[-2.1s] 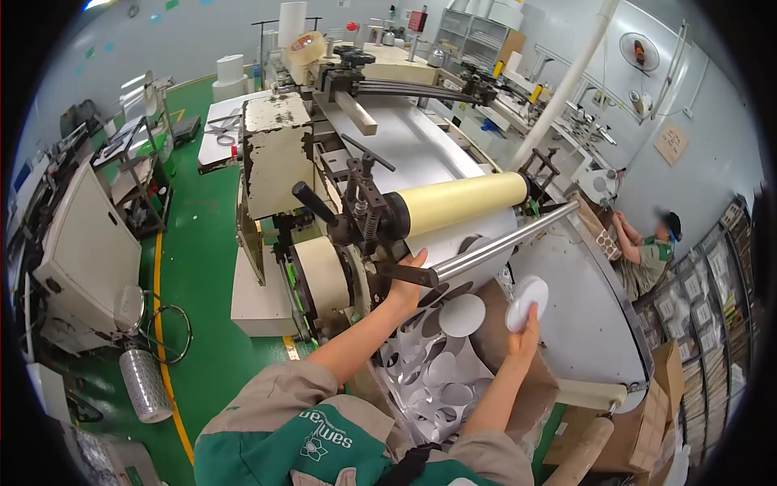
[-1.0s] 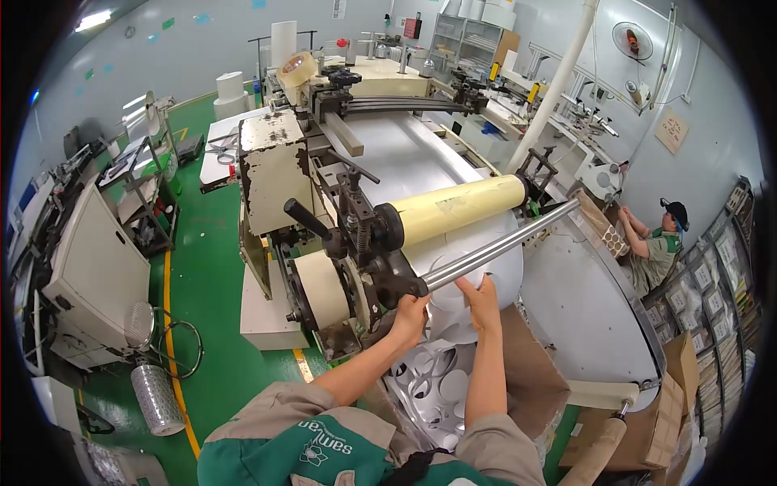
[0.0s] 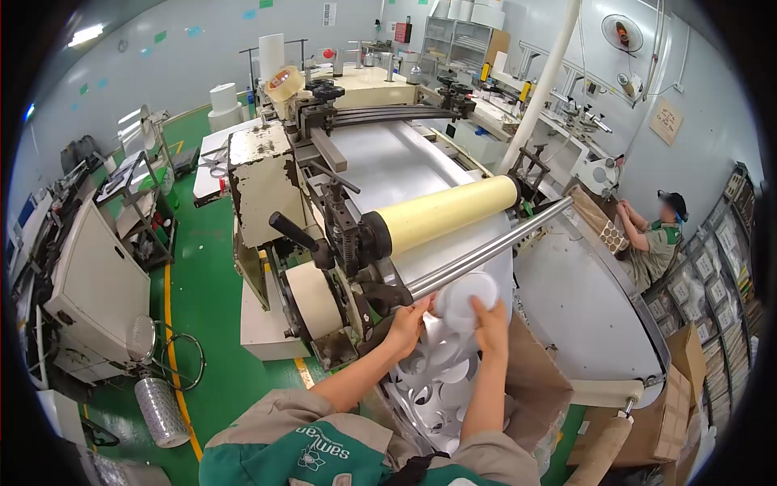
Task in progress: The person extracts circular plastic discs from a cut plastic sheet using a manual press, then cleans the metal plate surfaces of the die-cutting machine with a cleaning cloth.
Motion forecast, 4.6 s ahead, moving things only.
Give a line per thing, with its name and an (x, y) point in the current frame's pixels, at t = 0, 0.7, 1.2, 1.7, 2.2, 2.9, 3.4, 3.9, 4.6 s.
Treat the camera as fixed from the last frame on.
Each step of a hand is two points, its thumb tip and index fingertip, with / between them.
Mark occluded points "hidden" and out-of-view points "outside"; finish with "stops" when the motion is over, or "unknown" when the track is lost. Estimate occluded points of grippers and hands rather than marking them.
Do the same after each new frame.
die-cut silver plastic sheet: (444, 258) (441, 287) (437, 267) (429, 262) (378, 177) (448, 297) (469, 278) (447, 270) (459, 306)
stack of white plastic discs: (467, 301) (459, 287) (499, 292) (459, 301) (483, 312) (518, 327) (448, 303) (475, 290) (506, 374)
left hand: (424, 297)/(434, 296) (422, 300)/(428, 293) (408, 271)/(415, 266) (425, 300)/(433, 302) (443, 275)/(450, 280) (433, 320)/(435, 303) (422, 304)/(429, 304) (403, 259)/(405, 252) (400, 253)/(411, 248)
right hand: (477, 299)/(481, 284) (453, 291)/(455, 278) (506, 290)/(506, 281) (469, 290)/(470, 281) (484, 288)/(486, 287) (522, 332)/(519, 321) (455, 304)/(458, 291) (484, 289)/(482, 279) (513, 375)/(514, 369)

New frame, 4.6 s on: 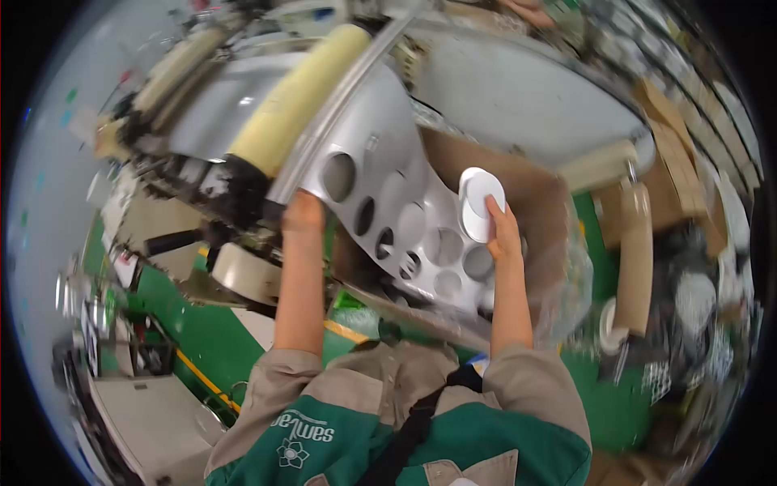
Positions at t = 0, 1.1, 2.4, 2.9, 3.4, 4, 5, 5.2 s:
die-cut silver plastic sheet: (379, 170) (417, 188) (386, 151) (380, 163) (367, 165) (368, 150) (364, 139) (366, 130)
stack of white plastic discs: hidden hidden (445, 205) (447, 260) (492, 234) (490, 222) (436, 180) (370, 175)
left hand: (281, 168)/(290, 155) (360, 193)/(362, 184) (331, 190)/(337, 190) (350, 209)/(351, 208) (380, 227)/(378, 226) (392, 213)/(392, 214) (339, 191)/(340, 185) (345, 194)/(348, 187)
right hand: (488, 200)/(486, 192) (510, 372)/(510, 368) (459, 210)/(454, 206) (447, 259)/(444, 259) (488, 234)/(491, 226) (491, 228)/(491, 214) (443, 183)/(441, 162) (381, 178)/(372, 164)

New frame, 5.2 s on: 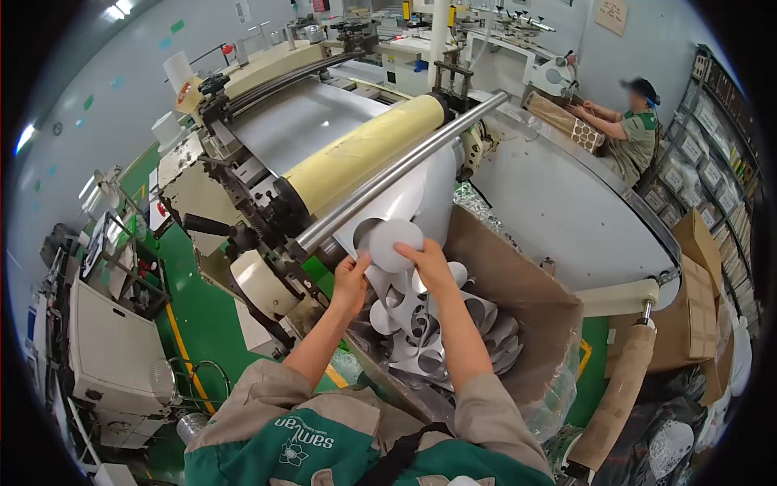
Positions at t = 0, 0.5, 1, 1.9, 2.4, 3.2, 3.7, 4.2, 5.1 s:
die-cut silver plastic sheet: (407, 204) (406, 201) (391, 211) (398, 219) (403, 200) (404, 198) (401, 206) (385, 194) (410, 203)
stack of white plastic discs: (396, 245) (390, 234) (436, 235) (452, 230) (413, 231) (392, 237) (426, 233) (403, 246) (475, 272)
left hand: (367, 254)/(373, 248) (359, 238)/(370, 234) (347, 232)/(356, 222) (331, 222)/(348, 212) (349, 241)/(366, 237) (357, 250)/(372, 245) (338, 228)/(349, 217) (372, 258)/(380, 252) (384, 257)/(385, 250)
right hand: (403, 252)/(402, 236) (399, 238)/(402, 225) (442, 236)/(445, 222) (459, 230)/(459, 217) (421, 230)/(422, 219) (398, 238)/(398, 226) (431, 235)/(430, 219) (402, 246)/(402, 222) (479, 273)/(479, 259)

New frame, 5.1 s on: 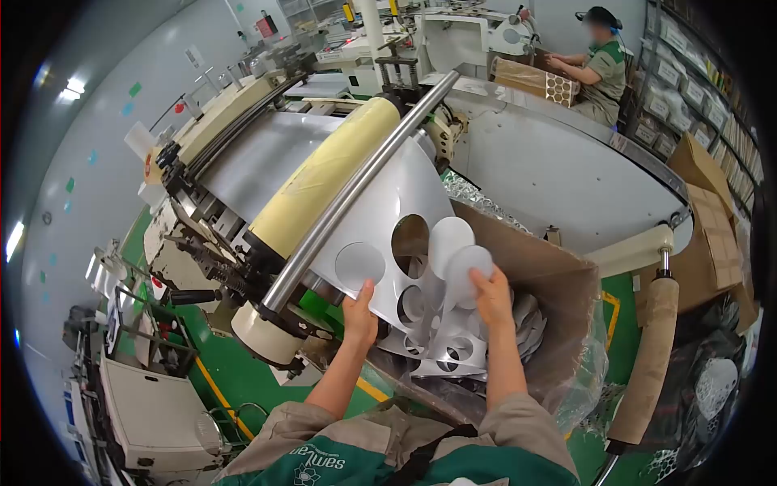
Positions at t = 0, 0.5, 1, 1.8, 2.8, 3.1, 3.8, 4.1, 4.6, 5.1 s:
die-cut silver plastic sheet: (382, 219) (393, 228) (394, 232) (412, 242) (423, 256) (438, 249) (551, 262) (548, 262) (505, 243) (451, 246)
stack of white plastic discs: (469, 272) (411, 300) (449, 313) (498, 342) (540, 360) (556, 369) (653, 273) (674, 245) (661, 259) hidden
left hand: (369, 281)/(371, 272) (348, 333)/(355, 326) (196, 289)/(188, 288) (196, 288)/(182, 289) (376, 350)/(381, 341) (385, 238)/(381, 229) (363, 251)/(353, 238) (394, 215)/(382, 203) (402, 206)/(387, 195) (404, 122)/(394, 121)
right hand: (472, 272)/(470, 256) (419, 306)/(415, 295) (452, 313)/(452, 303) (502, 346)/(504, 340) (543, 360)/(543, 348) (561, 375)/(564, 364) (681, 285)/(666, 251) (713, 253)/(699, 224) (692, 292)/(676, 252) (612, 343)/(614, 341)

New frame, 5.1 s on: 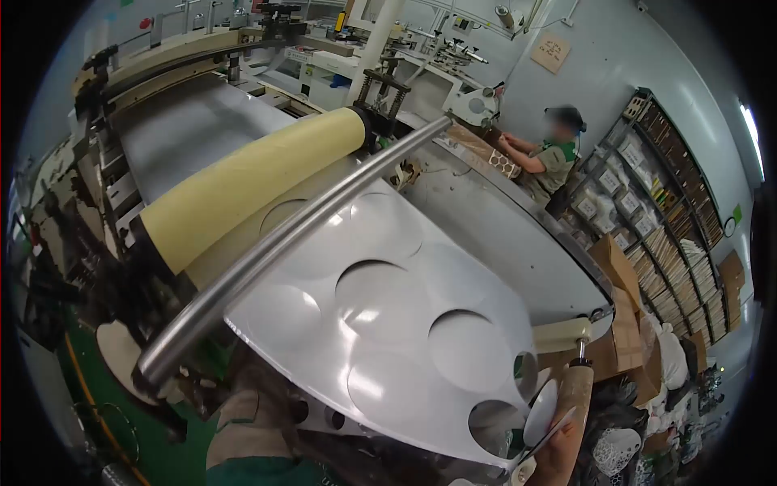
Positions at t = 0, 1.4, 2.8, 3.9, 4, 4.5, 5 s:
die-cut silver plastic sheet: (382, 310) (301, 247) (223, 180) stops
stack of white plastic discs: hidden (311, 350) outside hidden hidden hidden hidden
left hand: (368, 150)/(353, 144) (282, 354)/(291, 336) outside (48, 374)/(49, 369) unknown
right hand: (557, 431)/(555, 427) (327, 347)/(322, 327) outside unknown

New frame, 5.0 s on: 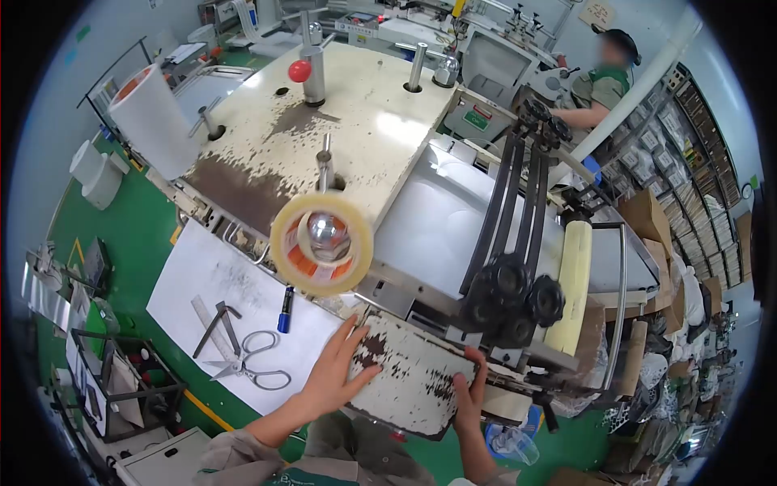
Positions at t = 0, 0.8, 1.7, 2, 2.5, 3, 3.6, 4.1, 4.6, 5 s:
left hand: (376, 371)/(368, 333) (412, 418)/(424, 412) (336, 431)/(337, 420) (300, 347)/(305, 349) (317, 351)/(332, 353) (336, 345)/(346, 347) (186, 337)/(182, 324) (168, 324)/(160, 311) (169, 316)/(163, 304) outside
right hand: (458, 376)/(471, 353) (456, 394)/(460, 381) (445, 392)/(448, 381) (459, 376)/(470, 357) (466, 373)/(471, 352) (461, 376)/(470, 359) (464, 384)/(479, 367) (434, 451)/(443, 425) (434, 453)/(437, 432) unknown

